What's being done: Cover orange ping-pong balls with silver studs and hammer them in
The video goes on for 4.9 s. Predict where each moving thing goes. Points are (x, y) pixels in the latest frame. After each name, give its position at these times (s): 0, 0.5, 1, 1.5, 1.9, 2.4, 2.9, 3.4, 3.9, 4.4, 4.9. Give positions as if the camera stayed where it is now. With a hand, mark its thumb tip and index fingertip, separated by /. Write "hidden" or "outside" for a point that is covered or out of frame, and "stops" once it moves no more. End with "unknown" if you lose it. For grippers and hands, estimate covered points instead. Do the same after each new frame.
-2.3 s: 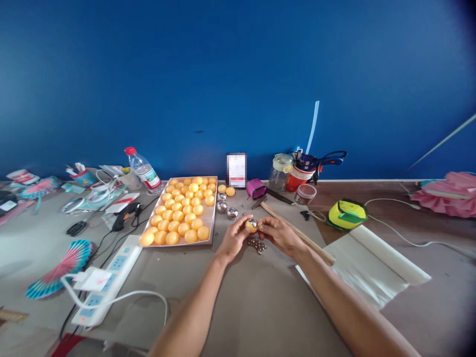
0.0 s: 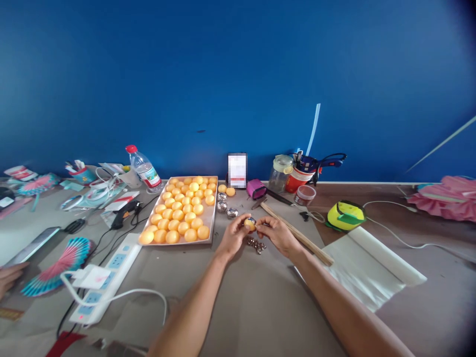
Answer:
left hand: (251, 225)/(251, 216) (254, 228)/(253, 218) (252, 226)/(252, 217) (252, 226)/(253, 217) (250, 225)/(251, 216) (243, 219)/(242, 214) (244, 221)/(242, 215) (245, 222)/(244, 214) (251, 225)/(250, 215) (252, 227)/(252, 216) (253, 229)/(252, 217)
right hand: (256, 227)/(256, 228) (257, 225)/(262, 225) (256, 226)/(260, 225) (256, 227)/(261, 227) (256, 224)/(260, 225) (264, 243)/(255, 240) (262, 230)/(261, 234) (260, 229)/(256, 228) (257, 225)/(257, 226) stops

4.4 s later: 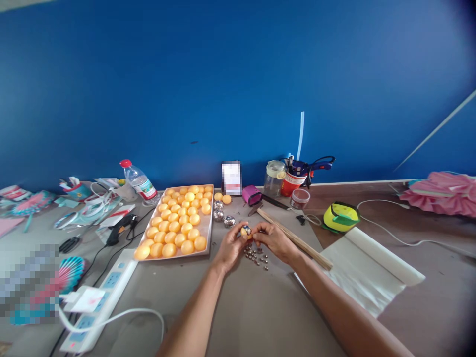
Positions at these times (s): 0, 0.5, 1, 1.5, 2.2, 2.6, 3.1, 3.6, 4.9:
left hand: (248, 235)/(248, 224) (249, 237)/(249, 225) (243, 232)/(242, 222) stops
right hand: (253, 236)/(253, 235) (253, 235)/(255, 235) (260, 244)/(256, 242) (260, 246)/(256, 249) (260, 245)/(254, 247) (262, 239)/(253, 241) (261, 238)/(253, 240) (254, 235)/(251, 237) (260, 226)/(257, 223)

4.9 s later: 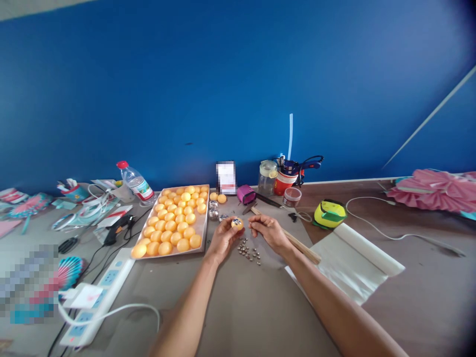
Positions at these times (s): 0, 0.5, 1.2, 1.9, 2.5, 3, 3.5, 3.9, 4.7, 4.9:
right hand: (252, 223)/(250, 221) (244, 230)/(243, 230) (245, 230)/(244, 231) (244, 229)/(246, 229) (246, 227)/(245, 226) (254, 241)/(243, 236) (252, 239)/(249, 242) (251, 225)/(252, 226) (246, 230)/(245, 230) (247, 230)/(246, 229)

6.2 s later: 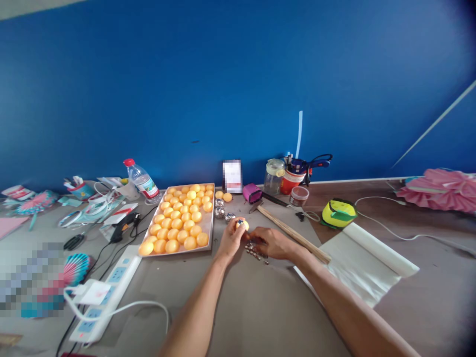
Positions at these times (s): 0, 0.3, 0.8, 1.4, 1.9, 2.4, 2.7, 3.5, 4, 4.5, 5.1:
right hand: (258, 246)/(250, 242) (255, 244)/(248, 246) (258, 242)/(253, 244) (258, 230)/(255, 231) (254, 229)/(252, 229) (253, 229)/(252, 229) (253, 230)/(255, 229) (258, 241)/(251, 241) (255, 242)/(249, 244) (256, 229)/(254, 230) (254, 229)/(253, 229)

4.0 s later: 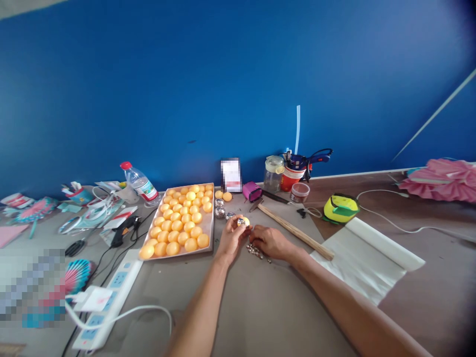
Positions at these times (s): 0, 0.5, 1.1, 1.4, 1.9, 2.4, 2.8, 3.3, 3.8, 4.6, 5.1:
right hand: (257, 242)/(251, 244) (257, 228)/(255, 229) (255, 228)/(254, 228) (256, 229)/(254, 231) (255, 229)/(257, 230) (257, 240)/(252, 238) (256, 243)/(253, 247) (261, 240)/(256, 242) (256, 226)/(254, 228) (254, 229)/(252, 229) (253, 229)/(250, 229)

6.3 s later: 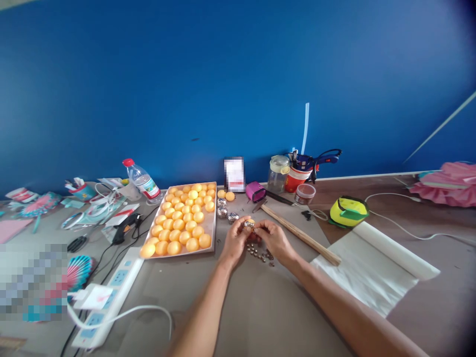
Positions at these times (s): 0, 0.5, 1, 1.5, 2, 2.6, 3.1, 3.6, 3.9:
left hand: (251, 228)/(249, 218) (251, 228)/(250, 219) (252, 229)/(251, 220) (252, 228)/(248, 219) (241, 223)/(239, 216) (237, 220)/(243, 216) (243, 223)/(243, 211) (246, 226)/(247, 218) (242, 223)/(248, 218)
right hand: (256, 229)/(254, 230) (256, 230)/(255, 233) (255, 229)/(257, 234) (256, 226)/(258, 231) (270, 219)/(270, 221) (260, 230)/(257, 232) (257, 233)/(255, 234) (265, 226)/(262, 227) (262, 221)/(261, 223)

